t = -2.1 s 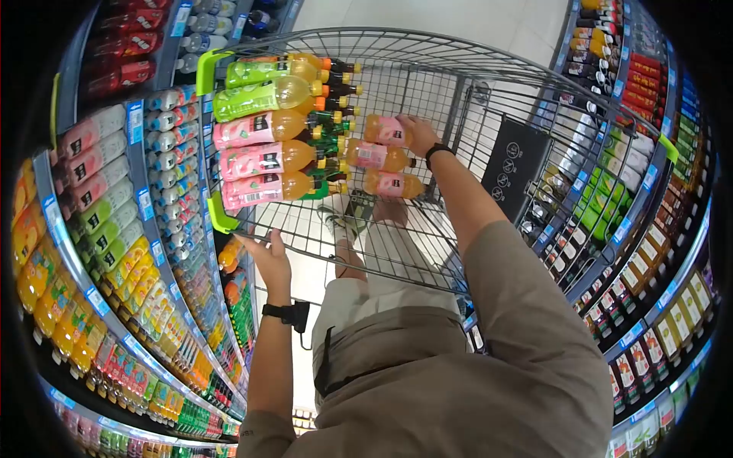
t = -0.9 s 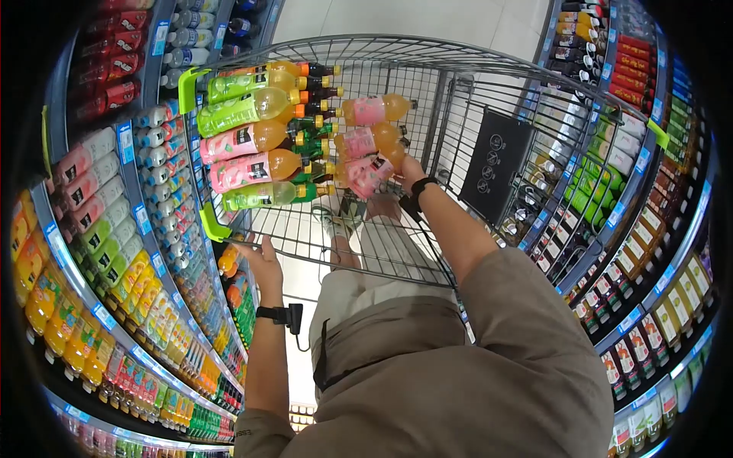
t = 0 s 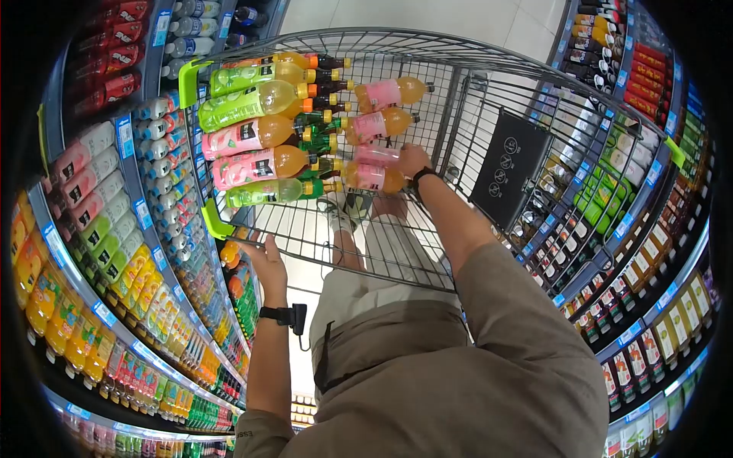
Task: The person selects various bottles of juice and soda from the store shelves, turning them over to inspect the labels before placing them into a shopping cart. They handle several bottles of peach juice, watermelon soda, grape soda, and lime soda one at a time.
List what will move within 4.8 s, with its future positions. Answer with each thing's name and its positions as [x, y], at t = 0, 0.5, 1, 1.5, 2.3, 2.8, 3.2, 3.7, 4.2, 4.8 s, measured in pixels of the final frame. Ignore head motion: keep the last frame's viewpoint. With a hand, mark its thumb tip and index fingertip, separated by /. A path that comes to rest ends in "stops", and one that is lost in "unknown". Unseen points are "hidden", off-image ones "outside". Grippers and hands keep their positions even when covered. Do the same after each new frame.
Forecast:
wire shopping cart: [429, 160] [434, 161] [437, 159] [446, 160] [446, 128] [446, 128] [446, 128] [446, 128] [446, 128] [447, 121]
pink-label peach juice bottle: [389, 93] [389, 93] [384, 102] [391, 97] [387, 60] stops
green-label juice bottle: hidden hidden hidden hidden hidden hidden hidden [163, 451] [371, 216] [415, 42]
left hand: [269, 235]/[235, 231] [269, 236]/[232, 232] [269, 235]/[231, 231] [270, 236]/[238, 232] [161, 321]/[156, 297] unknown
right hand: [386, 165]/[402, 152] [425, 124]/[443, 109] [411, 120]/[411, 96] [427, 112]/[421, 87] [388, 264]/[384, 248] [374, 269]/[377, 249] [351, 280]/[361, 260] outside [384, 289]/[389, 225] [442, 58]/[435, 28]

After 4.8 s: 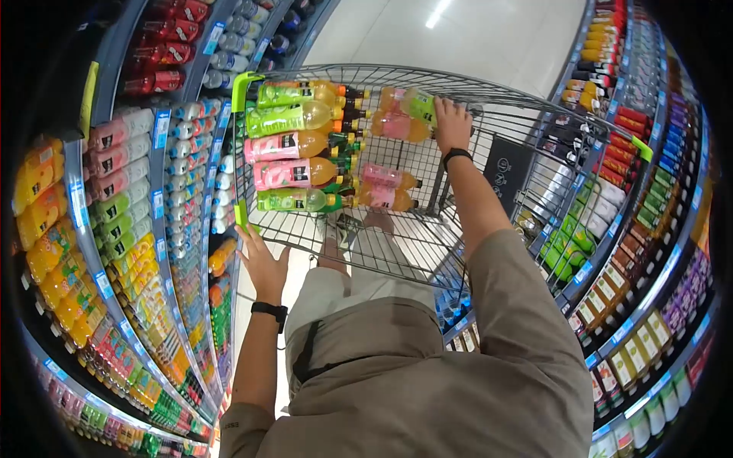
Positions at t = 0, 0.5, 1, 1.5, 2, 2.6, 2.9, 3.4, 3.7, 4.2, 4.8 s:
wire shopping cart: [433, 177] [434, 172] [433, 172] [428, 159] stops
green-label juice bottle: [419, 106] [408, 137] [388, 102] [397, 90] stops
green-label juice bottle: hidden hidden hidden hidden hidden hidden [147, 343] [365, 198] [372, 178] [367, 173] [367, 172]
left hand: [288, 250]/[247, 227] [268, 250]/[246, 222] [299, 250]/[256, 218] [259, 236]/[240, 211] unknown
right hand: [438, 124]/[438, 99] [427, 145]/[414, 119] [404, 115]/[390, 96] [391, 196]/[382, 177] [220, 403]/[198, 395] [175, 450]/[155, 424] outside/[158, 382] [367, 252]/[369, 200] [376, 208]/[381, 175] [375, 199]/[385, 164] [377, 190]/[391, 158]

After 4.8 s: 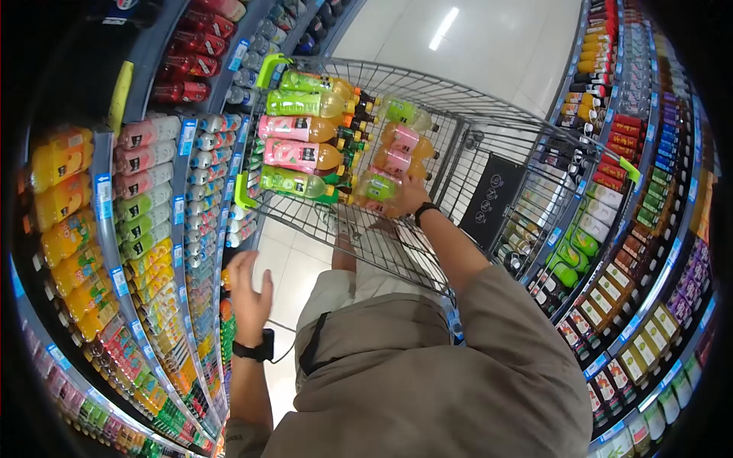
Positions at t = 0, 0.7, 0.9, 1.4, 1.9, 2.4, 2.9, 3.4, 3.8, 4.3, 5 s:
green-label juice bottle: [380, 188] [398, 169] stops
green-label juice bottle: hidden hidden hidden [75, 413] [374, 285] [386, 195] [384, 199] [398, 186] stops
right hand: [390, 203]/[403, 174] [419, 284]/[417, 273] [406, 345]/[402, 339] outside [379, 366]/[353, 292] [402, 223]/[396, 187] [394, 220]/[387, 185] [392, 201]/[390, 167] [360, 280]/[361, 244] [319, 376]/[316, 365] outside/[113, 380]

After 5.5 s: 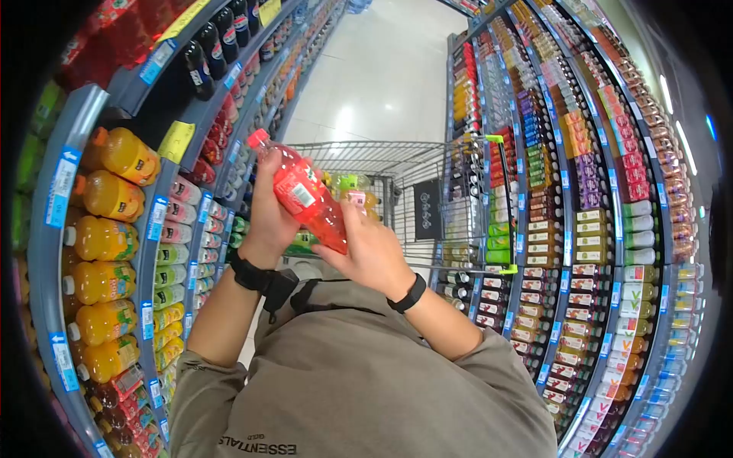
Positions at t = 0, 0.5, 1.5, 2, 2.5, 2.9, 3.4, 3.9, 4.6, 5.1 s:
wire shopping cart: [395, 204] [395, 204] [390, 185] [389, 160] [395, 144] stops
red watermelon soda bottle: [305, 197] [367, 197] [356, 197] [361, 167] stops
red watermelon soda bottle: [119, 11] [119, 11] [119, 11] [119, 11] [119, 11] [110, 12] [261, 33] [224, 46] [239, 39] [248, 43]
left hand: [271, 152]/[294, 155] [302, 196]/[290, 189] [291, 228]/[264, 214] [299, 185]/[273, 179] unknown
right hand: [320, 251]/[343, 199] [382, 225]/[385, 202] [374, 200]/[362, 190] [364, 175]/[359, 160] [403, 115]/[389, 99] [382, 121]/[374, 102] [305, 69]/[245, 93] [255, 117]/[251, 72] [268, 97]/[259, 81] [274, 111]/[278, 69]

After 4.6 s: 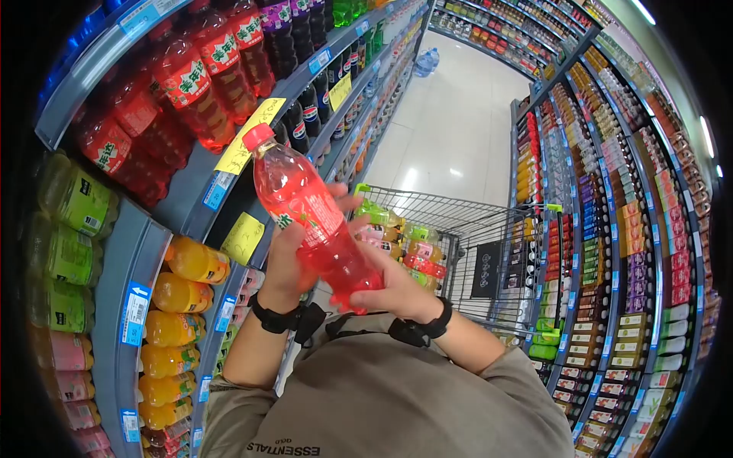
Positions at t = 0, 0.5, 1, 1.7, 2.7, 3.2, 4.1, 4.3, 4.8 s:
wire shopping cart: [458, 258] [458, 258] [458, 258] [458, 258] [456, 230] [457, 227] [450, 221] [451, 225] [449, 206]
pink-label peach juice bottle: [376, 255] [376, 255] [376, 255] [376, 255] [411, 232] [394, 223] [385, 200] [383, 203] [383, 206]
red watermelon soda bottle: [314, 220] [322, 215] [411, 222] [434, 239] [436, 224] stops
left hand: [297, 215]/[325, 182] [313, 204]/[321, 179] [425, 228]/[419, 199] [370, 277]/[366, 295] [368, 244]/[370, 254] [372, 233]/[372, 244] [374, 225]/[375, 236] [374, 227]/[373, 236] [377, 189]/[368, 204]
right hand: [348, 302]/[337, 258] [351, 290]/[355, 231] [420, 257]/[426, 221] [444, 255]/[446, 239] [422, 242]/[419, 224] [405, 231]/[404, 218] [403, 216]/[410, 195] [405, 218]/[413, 202] [443, 217]/[442, 202]

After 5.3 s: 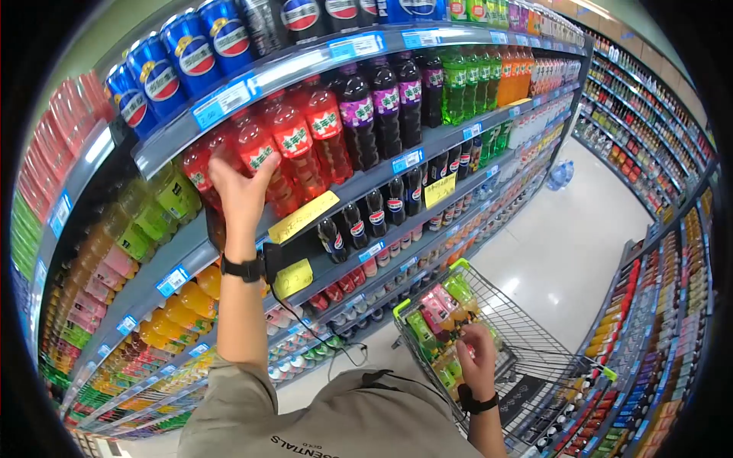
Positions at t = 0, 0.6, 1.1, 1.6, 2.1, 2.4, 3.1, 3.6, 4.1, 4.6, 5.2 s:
red watermelon soda bottle: [263, 164] [256, 261] [415, 271] [441, 271] [469, 280] [494, 319] [491, 335] [500, 329] hidden hidden hidden
red watermelon soda bottle: [298, 148] [298, 148] hidden hidden hidden hidden hidden hidden [300, 142] [308, 162] [476, 206]
left hand: [266, 153]/[230, 150] [280, 306]/[247, 226] [373, 269]/[411, 239] [451, 289]/[442, 231] [476, 297]/[482, 263] [455, 335]/[462, 313] [384, 361]/[380, 355] [431, 291]/[434, 277] [303, 131]/[261, 129] [352, 155]/[269, 158] [459, 181]/[453, 165]
right hand: [461, 345]/[465, 331] [371, 347]/[397, 291] [453, 308]/[393, 306] [411, 331]/[443, 288] [438, 333]/[457, 299] [483, 344]/[497, 331] [494, 348]/[504, 342] [499, 334]/[500, 320] [528, 287]/[526, 277] [524, 280]/[521, 275] [509, 265]/[484, 242]

